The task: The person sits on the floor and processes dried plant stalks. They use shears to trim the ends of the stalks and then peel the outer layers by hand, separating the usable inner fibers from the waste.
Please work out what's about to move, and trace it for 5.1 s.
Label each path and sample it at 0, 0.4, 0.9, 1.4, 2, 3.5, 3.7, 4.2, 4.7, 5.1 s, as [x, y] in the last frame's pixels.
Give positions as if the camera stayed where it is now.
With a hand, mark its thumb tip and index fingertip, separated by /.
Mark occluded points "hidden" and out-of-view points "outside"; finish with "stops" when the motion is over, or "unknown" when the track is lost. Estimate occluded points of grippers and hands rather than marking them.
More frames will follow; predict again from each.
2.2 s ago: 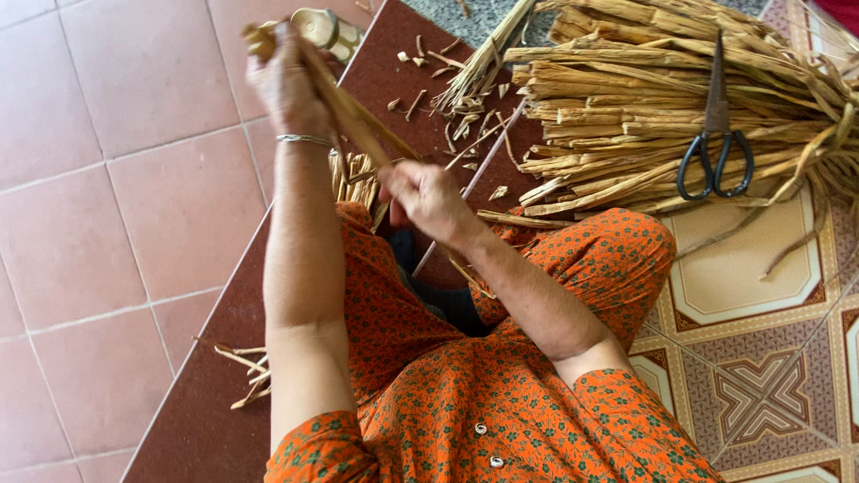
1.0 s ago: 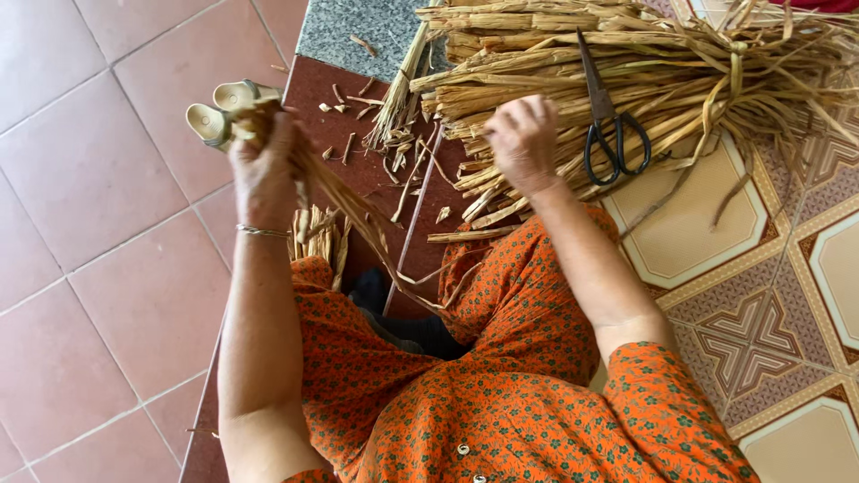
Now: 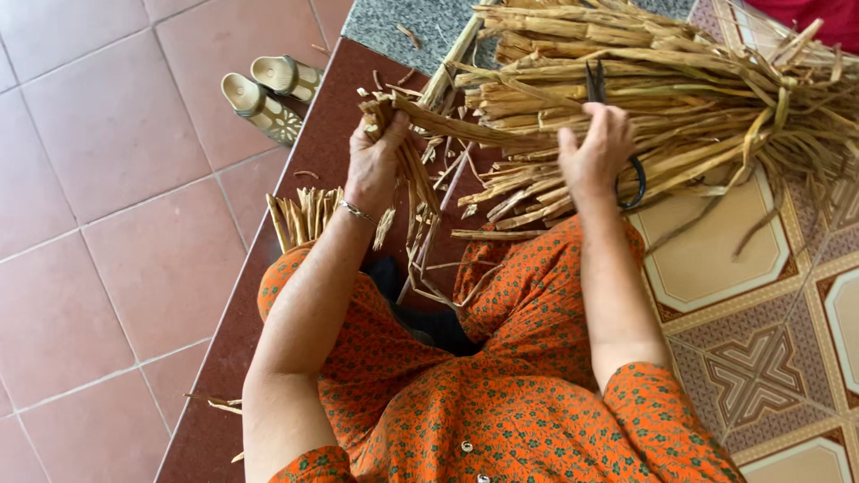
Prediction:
black-handled metal shears: [604, 137] [653, 138] stops
handful of dried stalks: [409, 158] [357, 152] [374, 157] [365, 168] [340, 146] [311, 137] [325, 134] [373, 153] [359, 153] [327, 170]
left hand: [402, 117]/[411, 115] [322, 92]/[329, 93] [351, 101]/[361, 98] [365, 104]/[376, 102] [315, 78]/[315, 78] [217, 65]/[228, 70] [270, 67]/[282, 76] [364, 81]/[370, 88] [316, 82]/[316, 85] [240, 79]/[243, 93]
right hand: [573, 124]/[590, 105] [648, 124]/[655, 107] [393, 144]/[396, 120] [379, 137]/[374, 153] [351, 150]/[355, 183] [484, 164]/[484, 159] [515, 84]/[522, 73] [462, 99]/[467, 100] [398, 168]/[401, 185] [401, 240]/[410, 242]

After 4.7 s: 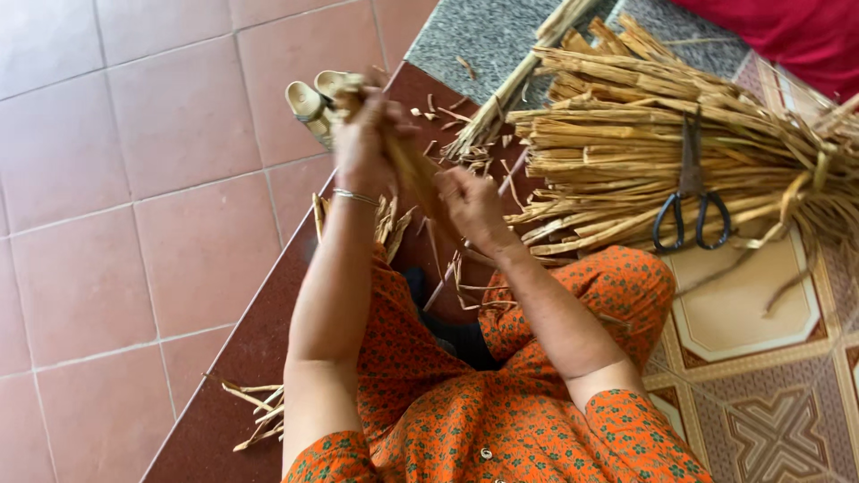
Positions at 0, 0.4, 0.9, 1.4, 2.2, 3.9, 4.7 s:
handful of dried stalks: [407, 161] [373, 173] [374, 171] [450, 190] [332, 163] [328, 157] [563, 188]
left hand: [379, 91]/[378, 94] [308, 79]/[309, 92] [344, 79]/[343, 95] [460, 126]/[465, 128] [233, 82]/[252, 87] [128, 60]/[137, 67] [478, 215]/[477, 148]
right hand: [441, 179]/[439, 196] [432, 247]/[440, 252] [563, 136]/[566, 129] [516, 131]/[509, 140] [373, 201]/[393, 210] [458, 240]/[451, 228] [546, 209]/[554, 192]

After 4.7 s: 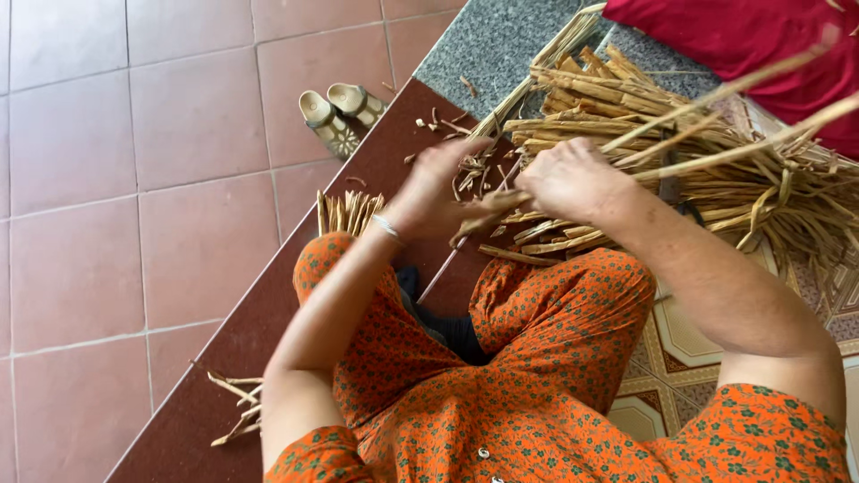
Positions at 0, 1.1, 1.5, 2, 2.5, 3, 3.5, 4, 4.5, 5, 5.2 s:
black-handled metal shears: [674, 195] [674, 207] [643, 194] [501, 169] [508, 154] [533, 153] [484, 185] [481, 191] [489, 180] stops
handful of dried stalks: [550, 188] [466, 166] [445, 169] [414, 149] [413, 146] [429, 152] [419, 150] [417, 149] [425, 147] stops
left hand: [471, 212]/[471, 148] [480, 168]/[482, 166] [471, 164]/[466, 167] [446, 147]/[444, 143] [432, 134]/[438, 143] [450, 147]/[456, 164] [432, 138]/[434, 140] [429, 128]/[435, 135] [445, 143]/[447, 141] [441, 137]/[450, 144] [438, 137]/[447, 140]
right hand: [534, 208]/[541, 193] [662, 247]/[690, 221] [635, 223]/[623, 188] [504, 197]/[487, 169] [525, 188]/[488, 163] [536, 182]/[508, 163] [490, 220]/[480, 190] [484, 220]/[474, 197] [498, 211]/[477, 184] stops

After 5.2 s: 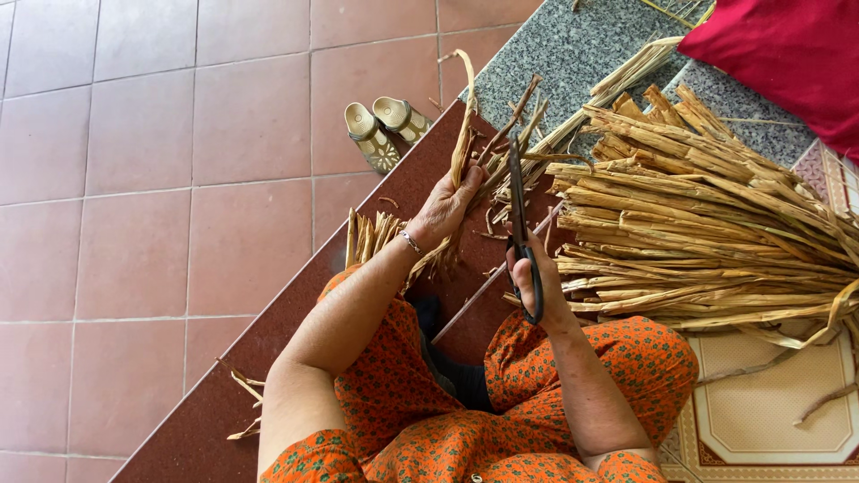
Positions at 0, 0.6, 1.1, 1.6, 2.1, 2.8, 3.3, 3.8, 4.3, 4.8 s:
black-handled metal shears: [521, 231] [537, 229] [562, 162] [677, 143] [535, 218] [541, 219] [579, 208] [501, 222] [508, 206] [541, 209]
handful of dried stalks: [462, 185] [468, 192] [502, 201] [482, 197] [466, 188] [430, 185] [431, 206] [414, 195] [402, 209] [251, 170]
left hand: [476, 172]/[485, 174] [491, 186]/[497, 187] [517, 216]/[508, 194] [506, 202]/[498, 180] [488, 184]/[492, 182] [449, 176]/[467, 158] [450, 199]/[464, 186] [422, 188]/[445, 174] [397, 207]/[427, 180] [253, 157]/[272, 156]
right hand: [523, 262]/[511, 225] [531, 253]/[518, 229] [529, 185]/[552, 160] [623, 155]/[652, 137] [536, 235]/[523, 215] [570, 232]/[520, 216] [604, 217]/[549, 206] [533, 223]/[482, 224] [532, 201]/[486, 212] [556, 204]/[525, 215]

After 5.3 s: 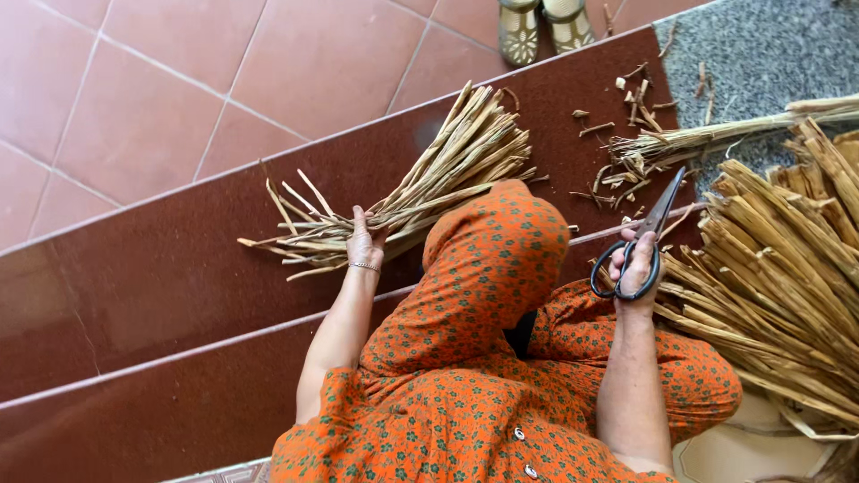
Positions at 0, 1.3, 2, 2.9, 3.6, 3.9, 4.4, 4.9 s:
black-handled metal shears: [647, 233] outside outside outside stops
single dried stalk: hidden hidden [726, 243] [691, 80] [661, 197] [682, 182] [706, 208] [708, 184]
long pale dried stalk: hidden hidden hidden [856, 200] [754, 180] [752, 135] [821, 235] [816, 304]
left hand: [354, 201]/[369, 212] [734, 206]/[739, 200] [671, 204]/[668, 203] [670, 120]/[669, 115] [637, 212]/[628, 210] [692, 190]/[703, 188] [690, 226]/[693, 229] [699, 212]/[685, 204]
right hand: [654, 235]/[624, 235] [817, 372]/outside [797, 361]/outside [857, 208]/[853, 215] [714, 207]/[722, 215] [670, 232]/[645, 225] [769, 245]/[806, 225] [745, 263]/[752, 256]

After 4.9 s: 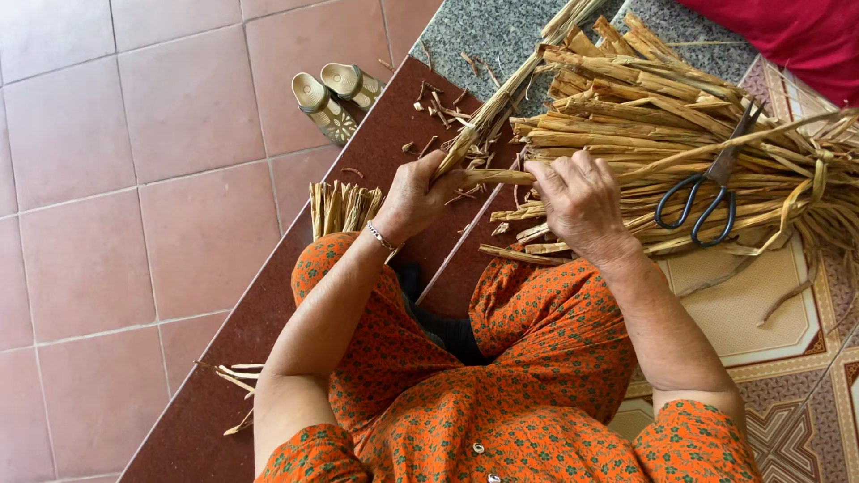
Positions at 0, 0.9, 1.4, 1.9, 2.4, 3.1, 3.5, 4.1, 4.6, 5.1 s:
single dried stalk: [454, 152] [460, 154] [452, 151] [446, 159] [464, 157] [494, 179] [491, 182] [472, 151] [391, 132] [447, 171]
long pale dried stalk: [591, 176] [559, 190] [561, 192] [565, 190] [570, 193] [576, 198] [574, 197] [571, 172] [617, 144] [630, 91]
left hand: [464, 174]/[455, 174] [470, 179]/[460, 177] [475, 180]/[471, 161] [467, 180]/[472, 170] [477, 191]/[477, 179] [505, 215]/[510, 182] [500, 200]/[503, 185] [484, 172]/[490, 162] [412, 148]/[419, 135] [459, 185]/[469, 183]
right hand: [532, 181]/[533, 172] [537, 183]/[535, 184] [525, 189]/[532, 179] [527, 182]/[532, 174] [536, 188]/[537, 184] [519, 181]/[525, 185] [517, 188]/[517, 188] [515, 177]/[520, 160] [589, 150]/[594, 145] [642, 91]/[636, 95]

